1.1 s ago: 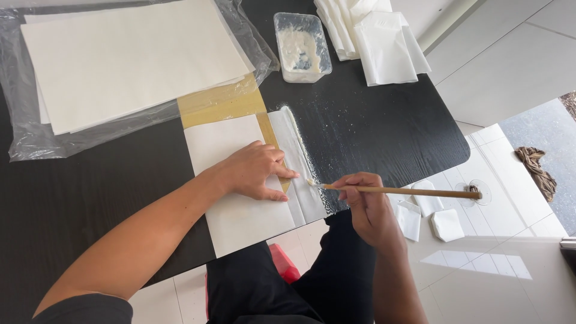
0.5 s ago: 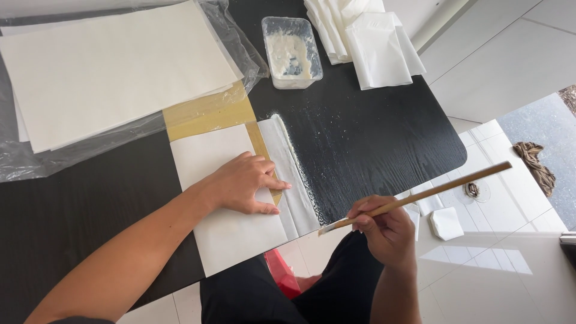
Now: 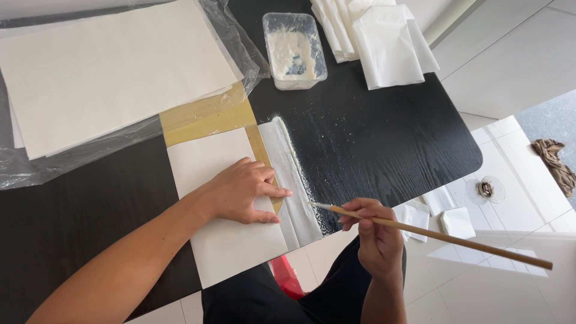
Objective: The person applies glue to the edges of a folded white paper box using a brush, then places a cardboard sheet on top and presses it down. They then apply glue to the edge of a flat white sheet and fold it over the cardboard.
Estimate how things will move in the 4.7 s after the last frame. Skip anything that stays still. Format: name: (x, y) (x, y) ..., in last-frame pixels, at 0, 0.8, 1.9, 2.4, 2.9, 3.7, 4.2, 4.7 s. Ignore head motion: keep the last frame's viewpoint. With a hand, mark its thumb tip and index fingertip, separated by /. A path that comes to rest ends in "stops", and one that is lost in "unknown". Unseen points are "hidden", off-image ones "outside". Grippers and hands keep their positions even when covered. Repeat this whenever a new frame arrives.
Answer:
long wooden-handled glue brush: (430, 234) (408, 234) (397, 175) (368, 135) (342, 92) (370, 154) (373, 177) (398, 196)
left hand: (277, 221)/(290, 195) (276, 222)/(288, 196) (282, 222)/(291, 192) (285, 223)/(272, 200) (284, 221)/(268, 204) stops
right hand: (365, 220)/(358, 216) (352, 237)/(343, 239) (355, 204)/(345, 210) (328, 157)/(323, 165) (304, 112)/(301, 119) (326, 162)/(320, 168) (342, 205)/(337, 213) (348, 205)/(337, 210)

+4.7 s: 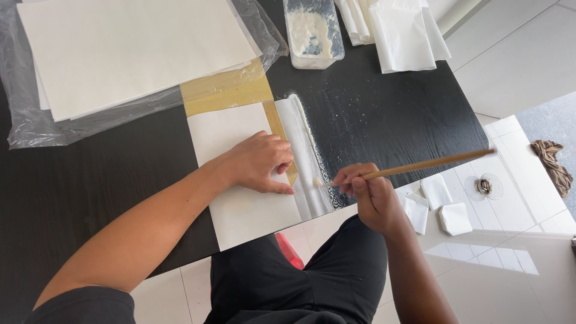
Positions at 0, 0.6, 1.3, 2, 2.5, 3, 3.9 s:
long wooden-handled glue brush: (407, 168) (414, 147) (369, 85) (355, 66) (372, 111) (379, 127) (447, 67)
right hand: (357, 177)/(347, 183) (371, 176)/(357, 184) (333, 114)/(327, 123) (318, 75)/(311, 80) (331, 125)/(324, 131) (345, 156)/(337, 164) (374, 69)/(367, 70)

